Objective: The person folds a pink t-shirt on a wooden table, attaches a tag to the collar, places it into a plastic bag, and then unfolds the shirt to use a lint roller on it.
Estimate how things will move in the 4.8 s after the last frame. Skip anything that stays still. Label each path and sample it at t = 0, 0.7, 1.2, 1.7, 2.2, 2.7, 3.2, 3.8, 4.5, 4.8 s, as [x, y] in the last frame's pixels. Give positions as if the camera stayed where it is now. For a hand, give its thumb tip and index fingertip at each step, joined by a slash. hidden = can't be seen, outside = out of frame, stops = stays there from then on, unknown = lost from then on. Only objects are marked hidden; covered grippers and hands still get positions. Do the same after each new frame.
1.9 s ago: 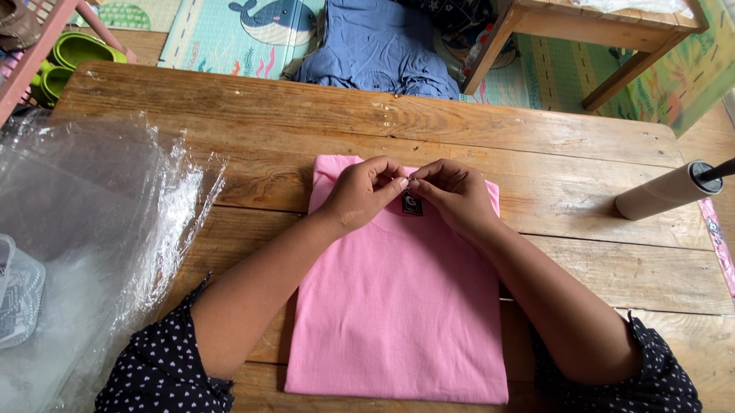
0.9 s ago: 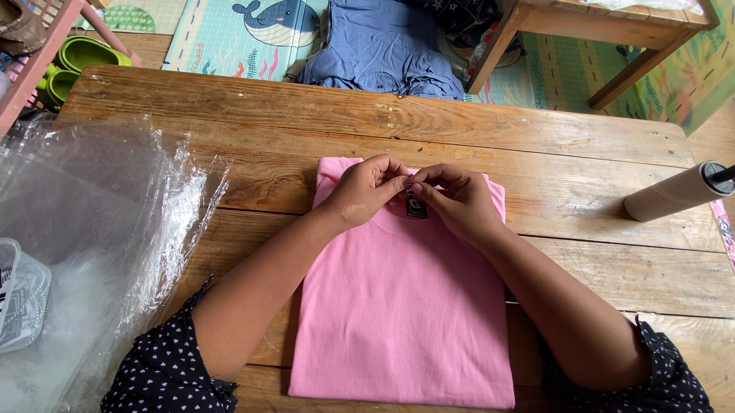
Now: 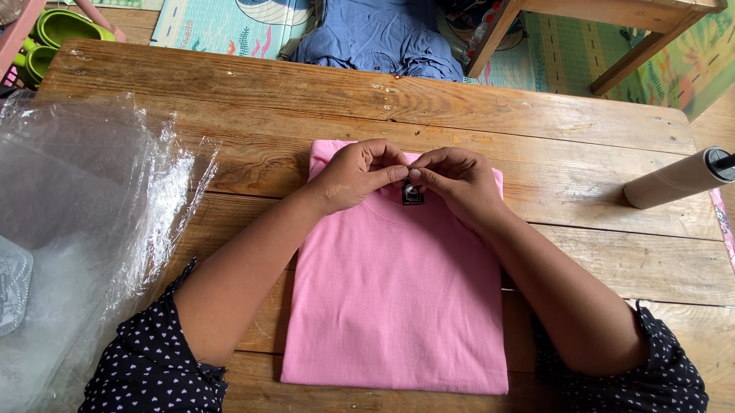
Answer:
black hang tag: [412, 193] [413, 193] [409, 191] [411, 196] [411, 194] [410, 195] [414, 193] [410, 186] [415, 179] [413, 164]
left hand: [411, 171]/[411, 166] [409, 166]/[408, 161] [405, 174]/[406, 169] [406, 179]/[407, 176] [405, 177]/[408, 174] [399, 170]/[399, 168] [410, 190]/[408, 172] [395, 159]/[408, 160] [393, 165]/[405, 158] [398, 172]/[406, 160]
right hand: [409, 174]/[413, 165] [409, 176]/[410, 168] [406, 181]/[411, 175] [408, 184]/[423, 159] [408, 184]/[423, 153] [414, 176]/[420, 154] [420, 185]/[428, 142] [426, 232]/[416, 186] [426, 185]/[418, 168] [433, 179]/[425, 175]

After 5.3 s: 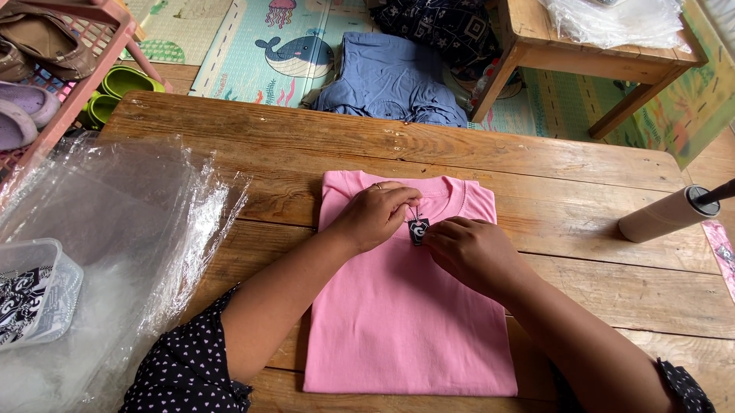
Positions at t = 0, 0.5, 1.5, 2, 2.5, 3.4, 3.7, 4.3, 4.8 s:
clear plastic bag: hidden hidden hidden hidden hidden [77, 262] [77, 262] [212, 228] [310, 199]
clear plastic tub of tags: [32, 295] [32, 295] [32, 295] [32, 295] [32, 295] [32, 295] [32, 295] [28, 278] [11, 279]
left hand: [404, 208]/[420, 200] [409, 223]/[429, 205] [511, 319]/[532, 305] unknown
right hand: [435, 249]/[432, 246] [437, 269]/[430, 252] [442, 243]/[440, 226] [436, 251]/[434, 235] [447, 235]/[459, 191] [177, 352]/[117, 311] [142, 331]/[132, 311] [302, 227]/[299, 204] [397, 202]/[389, 188]

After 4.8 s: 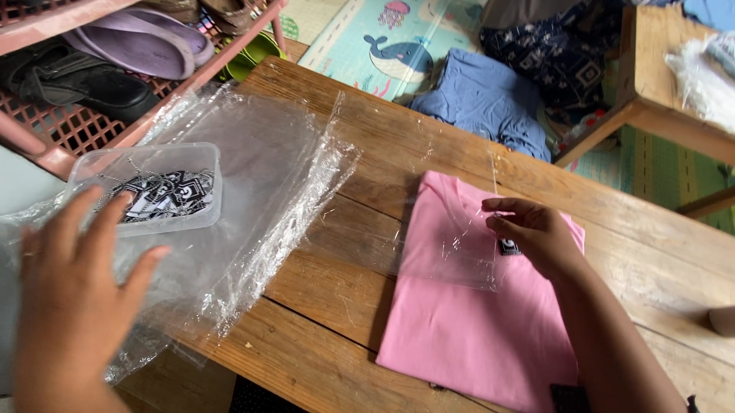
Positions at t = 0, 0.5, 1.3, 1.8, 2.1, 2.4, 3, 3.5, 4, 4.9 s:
pink t-shirt: [480, 293] [480, 293] [480, 293] [480, 293] [480, 293] [480, 293] [480, 293] [480, 293] [480, 293] [523, 312]
black hang tag: [509, 245] [509, 245] [509, 245] [509, 245] [509, 245] [509, 245] [509, 245] [509, 245] [509, 245] [565, 245]
clear plastic bag: [408, 195] [442, 194] [457, 186] [460, 185] [462, 185] [465, 181] [474, 176] [464, 169] [353, 142] [430, 209]
left hand: [169, 255]/[136, 201] [396, 242]/[406, 213] [391, 227]/[400, 206] [385, 227]/[393, 218] [385, 259]/[397, 226] [385, 241]/[390, 229] [406, 213]/[408, 204] [401, 205]/[412, 192] [308, 180]/[318, 172] [547, 300]/[562, 268]
right hand: [489, 222]/[483, 208] [520, 228]/[538, 181] [554, 204]/[541, 198] [564, 244]/[559, 231] [569, 265]/[561, 260] [558, 278]/[552, 271] [553, 264]/[551, 258] [549, 261]/[558, 234] [549, 302]/[573, 302] [576, 300]/[593, 291]

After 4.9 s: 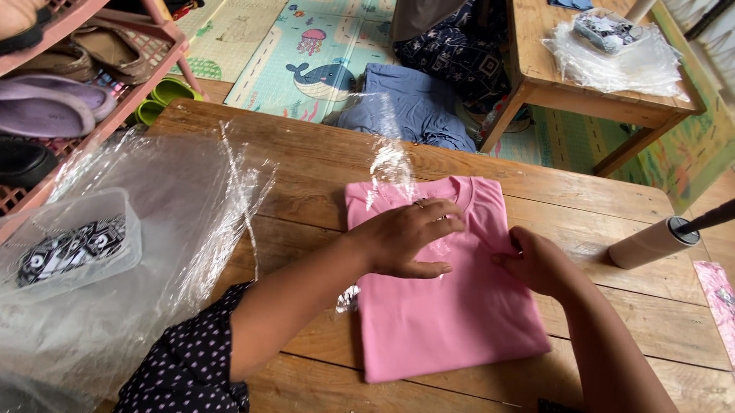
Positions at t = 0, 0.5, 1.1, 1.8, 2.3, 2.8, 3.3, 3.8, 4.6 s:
pink t-shirt: [446, 285] [504, 258] [492, 247] [553, 224] [472, 261] [456, 259] [472, 256] [458, 272] [455, 257]
black hang tag: [464, 216] [493, 207] hidden hidden hidden hidden hidden [415, 212] [432, 206]
clear plastic bag: [322, 206] [359, 220] [348, 187] [345, 178] [349, 180] [361, 166] [405, 199] [433, 214] [414, 212]
left hand: [446, 266]/[453, 234] [371, 339]/[373, 270] [367, 251]/[378, 218] [352, 227]/[365, 214] [352, 201]/[369, 190] [380, 206]/[402, 160] [471, 233]/[501, 193] [455, 204]/[455, 183] [353, 174]/[345, 158]
right hand: [496, 263]/[510, 252] [499, 253]/[508, 220] [481, 264]/[486, 237] [585, 234]/[570, 228] [487, 257]/[467, 253] [449, 249]/[447, 251] [475, 239]/[471, 238] [442, 245]/[463, 222] [370, 269]/[381, 219]

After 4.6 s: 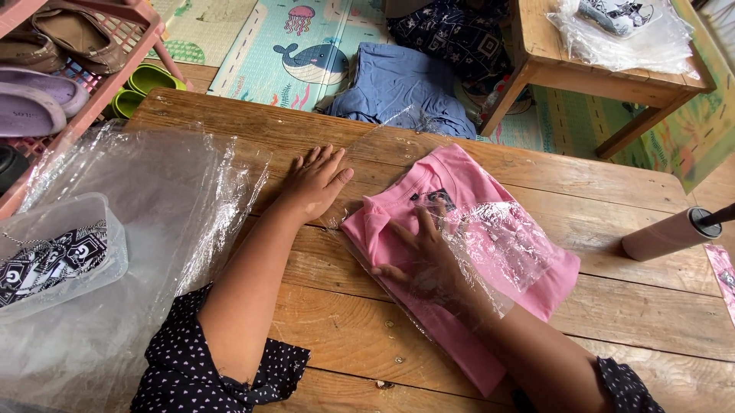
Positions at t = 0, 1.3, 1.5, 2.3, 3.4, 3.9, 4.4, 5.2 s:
pink t-shirt: [465, 255] [453, 250] [455, 250] [434, 223] [424, 210] [424, 210] [445, 203] [435, 202]
black hang tag: [440, 201] [423, 189] [424, 191] [404, 167] [390, 152] [390, 152] [410, 153] hidden
clear plastic bag: [419, 206] [431, 215] [432, 221] [431, 220] [430, 220] [427, 220] [449, 210] [436, 213]
left hand: [353, 168]/[343, 150] [354, 171]/[351, 152] [354, 173]/[349, 152] [353, 173]/[349, 150] [376, 202]/[356, 156] [377, 201]/[357, 154] [362, 174]/[351, 136] [407, 246]/[418, 188]
right hand: [376, 271]/[385, 216] [348, 244]/[332, 217] [370, 274]/[362, 226] [373, 261]/[374, 205] [417, 344]/[405, 276] [520, 206]/[524, 192] [552, 176]/[546, 173] [384, 318]/[366, 289]

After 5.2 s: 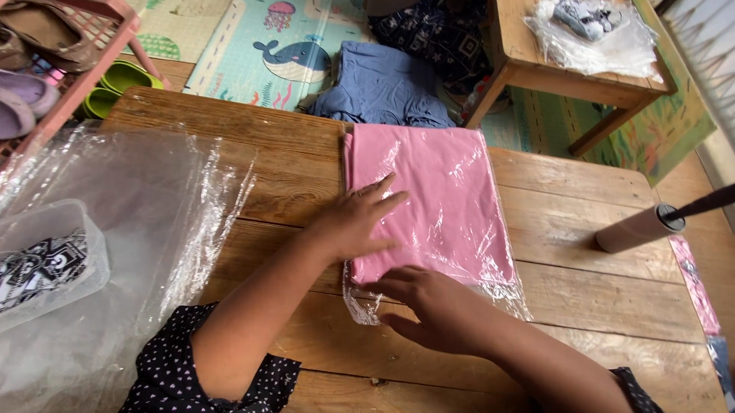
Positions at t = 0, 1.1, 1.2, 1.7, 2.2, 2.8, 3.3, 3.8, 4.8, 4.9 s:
pink t-shirt: [425, 204] [425, 204] [425, 204] [425, 204] [425, 204] [425, 204] [425, 204] [425, 204] [532, 181] [501, 167]
clear plastic bag: [427, 216] [418, 214] [417, 213] [418, 208] [418, 206] [419, 207] [418, 210] [429, 209] [534, 183] [502, 169]
left hand: [399, 248]/[408, 191] [342, 285]/[379, 267] [323, 304]/[368, 274] [336, 288]/[345, 281] [351, 259]/[359, 245] [390, 339]/[405, 277] [386, 334]/[403, 273] [363, 294]/[373, 253] [356, 268]/[361, 238] [353, 264]/[356, 228]
right hand: [380, 320]/[361, 292] [488, 333]/[475, 304] [494, 330]/[476, 311] [505, 284]/[498, 286] [494, 267]/[489, 252] [488, 262]/[480, 238] [499, 261]/[467, 252] [540, 250]/[517, 243] [485, 220]/[463, 173] [460, 223]/[443, 169]

